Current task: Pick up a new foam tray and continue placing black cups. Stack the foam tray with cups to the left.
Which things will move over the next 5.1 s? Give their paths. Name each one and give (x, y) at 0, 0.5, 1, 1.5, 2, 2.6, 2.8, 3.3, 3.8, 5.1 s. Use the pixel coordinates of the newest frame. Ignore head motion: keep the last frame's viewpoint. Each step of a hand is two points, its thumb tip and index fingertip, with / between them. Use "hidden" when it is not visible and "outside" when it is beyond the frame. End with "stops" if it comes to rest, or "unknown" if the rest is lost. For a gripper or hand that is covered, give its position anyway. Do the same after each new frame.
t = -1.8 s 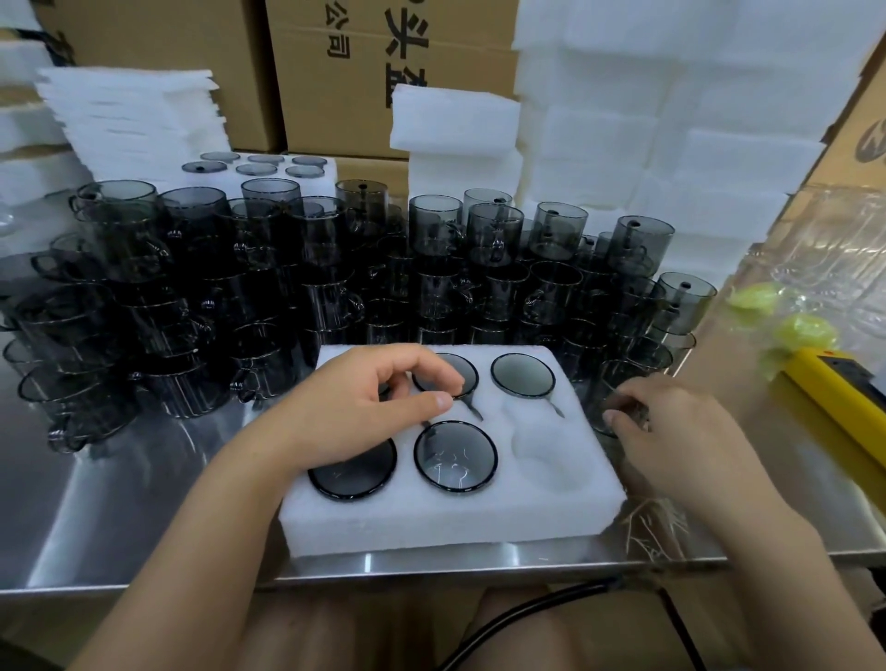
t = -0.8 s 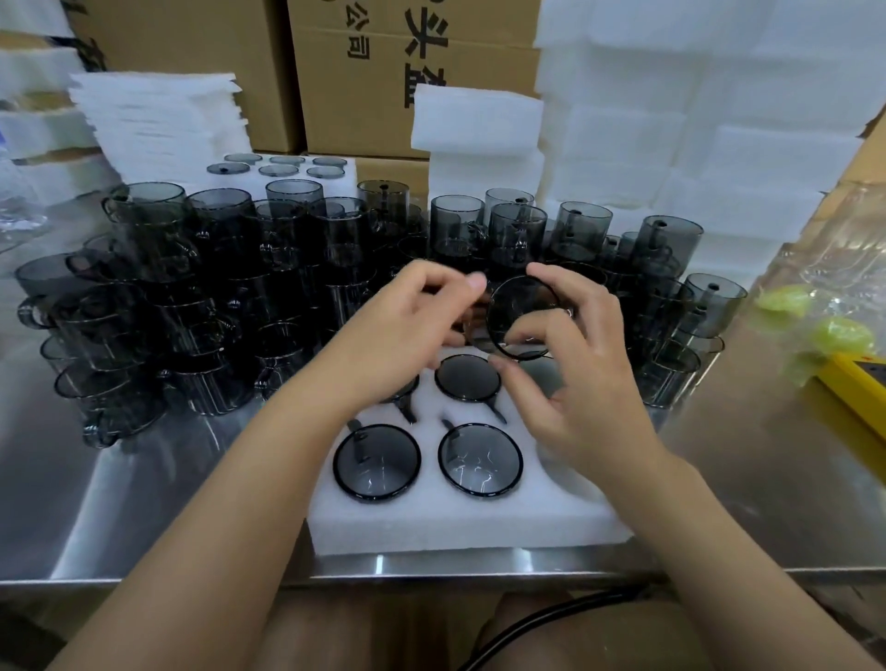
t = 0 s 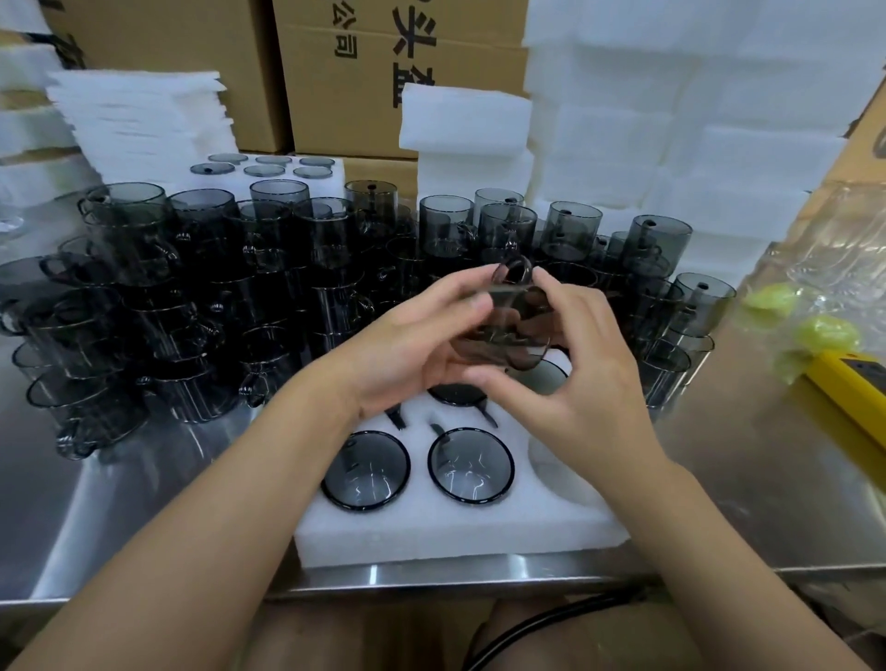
white foam tray filled with cups: (464, 463) (464, 463) (464, 463) (464, 463) (464, 463) (464, 463) (464, 452) (224, 28) (228, 86) (264, 141)
white six-hole foam tray: (465, 120) (465, 120) (465, 120) (465, 120) (465, 120) (465, 120) (465, 120) (465, 120) (465, 120) (415, 34)
smoky black glass cup: (505, 321) (587, 449) (571, 451) (562, 460) (567, 467) (567, 467) (571, 464) (451, 47) (287, 65) (312, 127)
left hand: (496, 298)/(515, 272) (517, 347)/(530, 323) (503, 351)/(526, 325) (511, 351)/(529, 326) (497, 342)/(518, 298) (401, 384)/(383, 310) (361, 447)/(369, 412) outside/(104, 16) (157, 58)/(161, 75) (216, 79)/(236, 64)
right hand: (477, 361)/(527, 269) (566, 484)/(529, 375) (544, 486)/(533, 378) (514, 491)/(523, 405) (489, 366)/(490, 317) (558, 380)/(555, 344) (573, 429)/(549, 411) (476, 113)/(428, 89) (308, 83)/(305, 91) (404, 69)/(433, 62)

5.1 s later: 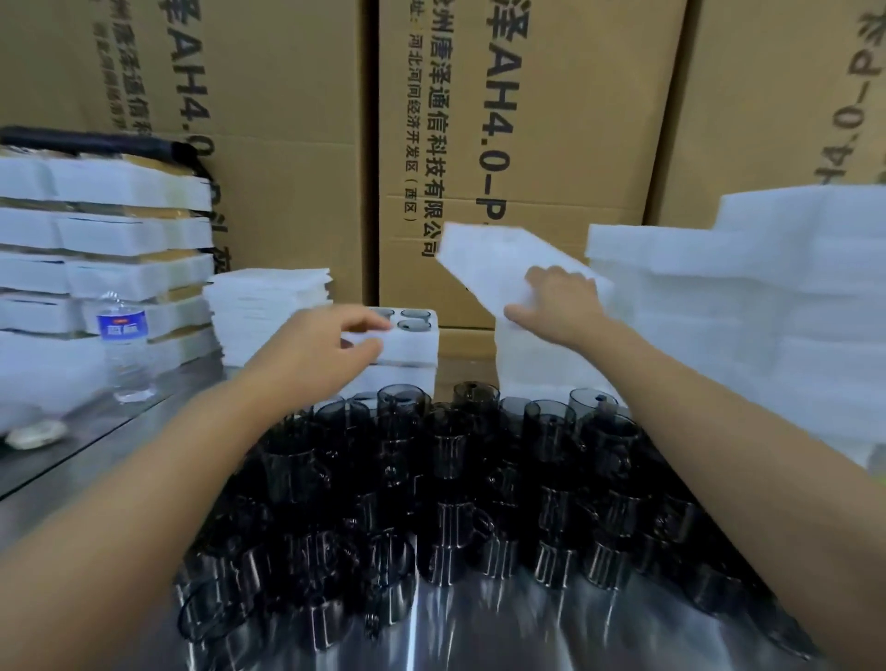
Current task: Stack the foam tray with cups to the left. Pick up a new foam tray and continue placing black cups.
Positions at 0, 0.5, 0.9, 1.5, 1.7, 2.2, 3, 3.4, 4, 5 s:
white six-hole foam tray: (515, 274) (643, 513) outside outside outside stops
smoky black glass cup: (548, 432) (548, 432) (548, 432) (548, 432) (548, 432) (548, 432) (607, 433) (625, 415) (626, 525) (544, 576)
left hand: (382, 336)/(399, 325) (487, 428)/(464, 337) outside/(517, 641) outside/(517, 627) (515, 631)/(512, 592) (609, 605)/(627, 619) (611, 605)/(629, 621) (604, 592)/(624, 615) (553, 520)/(585, 497) (597, 620)/(582, 547)
right hand: (510, 303)/(532, 295) outside/(805, 640) outside outside outside (624, 587)/(592, 584) (662, 444)/(634, 409) (644, 453)/(648, 442) (619, 579)/(623, 516) (598, 585)/(584, 539)

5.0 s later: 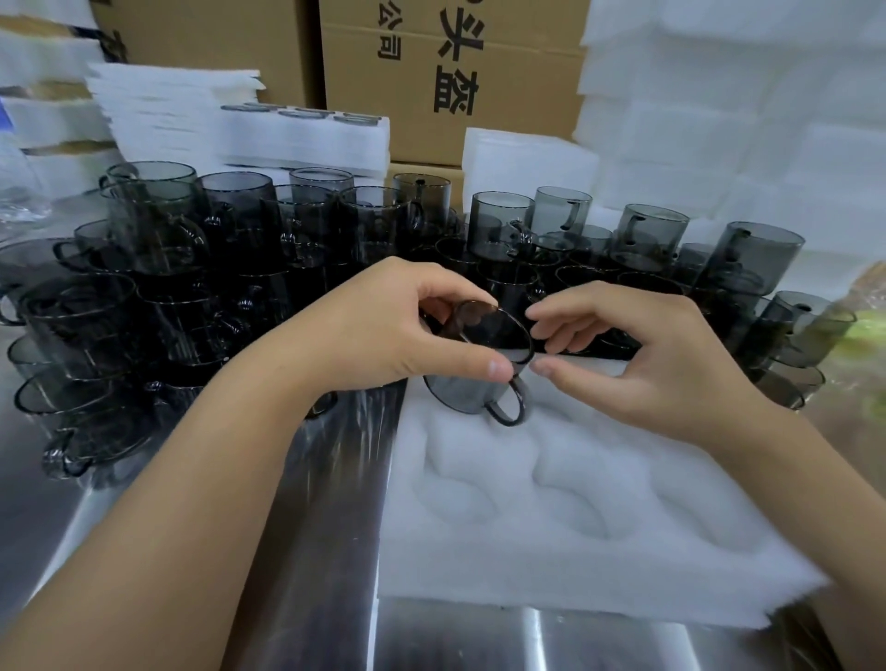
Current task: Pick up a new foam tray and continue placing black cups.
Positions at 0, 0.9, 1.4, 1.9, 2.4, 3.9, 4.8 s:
smoky black glass cup: (478, 360) (470, 370) (467, 376) (467, 385) (481, 381) (481, 400) (481, 400)
smoky black glass cup: (500, 227) (500, 227) (500, 227) (500, 227) (500, 227) (549, 193) (596, 326)
left hand: (525, 370)/(522, 313) (507, 396)/(488, 325) (498, 380)/(482, 356) (490, 394)/(461, 375) (487, 381)/(438, 373) (537, 335)/(578, 319) (594, 363)/(567, 315)
right hand: (536, 357)/(526, 306) (533, 369)/(504, 340) (558, 380)/(496, 364) (546, 399)/(490, 387) (546, 397)/(488, 392) (579, 210)/(568, 214) (621, 352)/(618, 266)

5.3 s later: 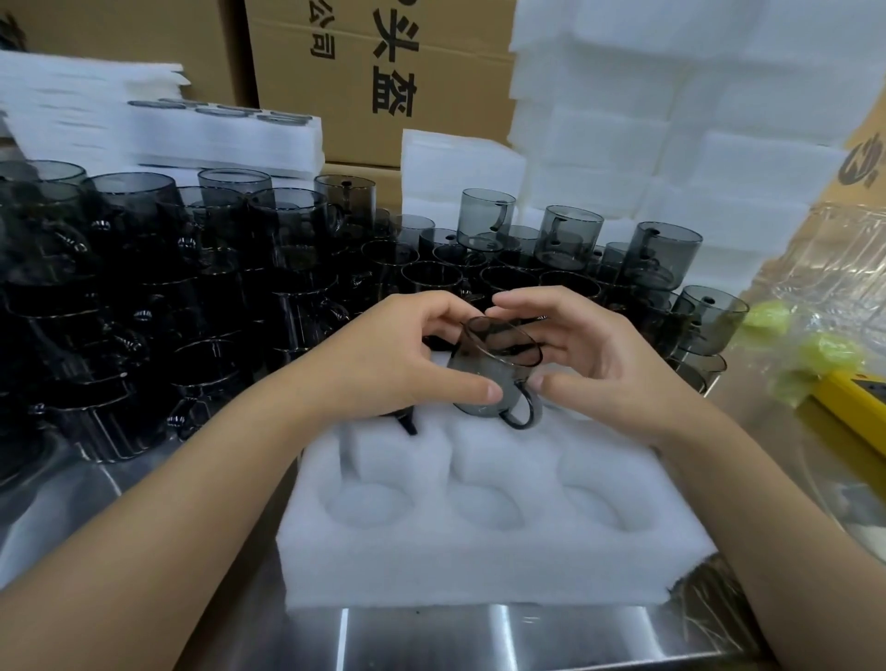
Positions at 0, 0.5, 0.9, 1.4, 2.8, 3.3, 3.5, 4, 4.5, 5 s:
smoky black glass cup: (493, 365) (488, 367) (485, 370) (476, 375) (472, 385) (475, 390) (474, 388) (475, 391) (475, 390) (484, 389)
left hand: (499, 391)/(499, 328) (489, 400)/(491, 334) (490, 405)/(485, 340) (482, 355)/(485, 325) (498, 399)/(496, 365) (484, 398)/(482, 372) (482, 402)/(488, 363) (496, 410)/(486, 371) (500, 410)/(487, 377) (490, 404)/(484, 368)
right hand: (525, 378)/(494, 302) (516, 383)/(505, 302) (503, 386)/(493, 316) (501, 383)/(477, 329) (499, 397)/(472, 357) (502, 414)/(472, 378) (498, 413)/(468, 374) (499, 413)/(468, 383) (489, 397)/(470, 373) (670, 250)/(693, 204)

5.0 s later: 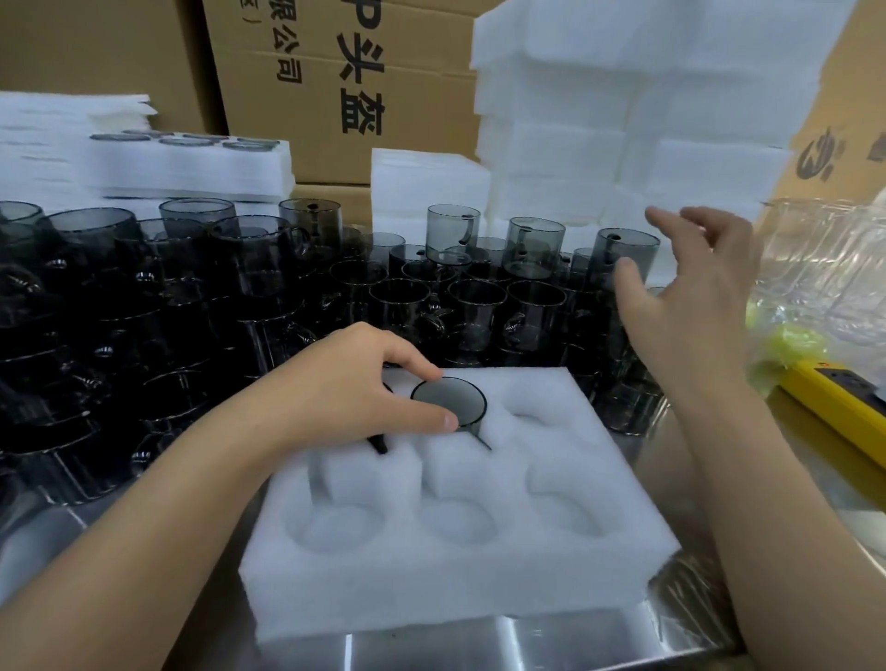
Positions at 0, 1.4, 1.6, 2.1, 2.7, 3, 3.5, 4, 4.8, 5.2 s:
smoky black glass cup: (622, 260) (491, 345) (491, 350) (537, 339) (539, 383) (543, 389) (538, 394) (532, 402) stops
left hand: (460, 419)/(453, 383) (516, 424)/(497, 299) (511, 412)/(492, 280) (497, 378)/(488, 284) (489, 404)/(507, 378) (488, 406)/(504, 387) (478, 404)/(500, 390) (478, 405)/(499, 396) (464, 399)/(480, 388) (463, 395)/(477, 388)
right hand: (627, 256)/(646, 211) (464, 368)/(531, 363) (463, 373)/(520, 365) (526, 340)/(507, 279) (523, 367)/(503, 327) (513, 362)/(524, 365) (504, 378)/(521, 374) (504, 401)/(486, 370) (550, 233)/(544, 239) (524, 233)/(530, 225)

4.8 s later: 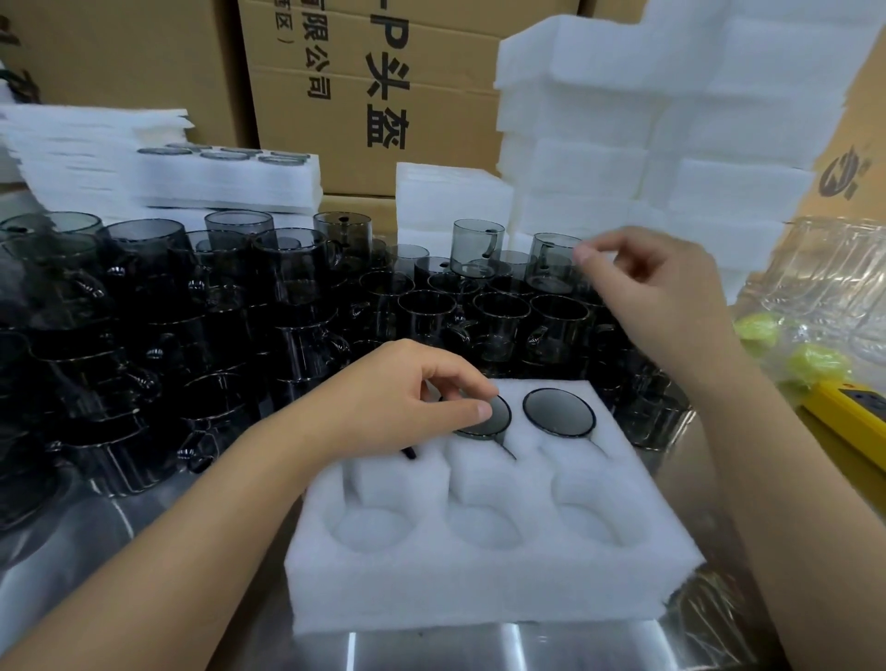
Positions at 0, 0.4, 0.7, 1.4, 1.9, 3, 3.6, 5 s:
smoky black glass cup: (555, 263) (555, 262) (547, 232) (459, 335) (365, 478) (371, 495) (370, 503) (379, 502)
left hand: (490, 409)/(506, 399) (490, 405)/(503, 399) (484, 375)/(501, 374) (451, 293)/(477, 332) (387, 323)/(399, 374) (343, 474)/(386, 408) (326, 548)/(256, 478) (355, 524)/(261, 513)
right hand: (576, 251)/(570, 257) (547, 249)/(553, 240) (555, 223)/(555, 225) (461, 343)/(457, 259) (348, 488)/(308, 408) (374, 434)/(415, 427) (385, 457)/(445, 448) (467, 237)/(468, 231)

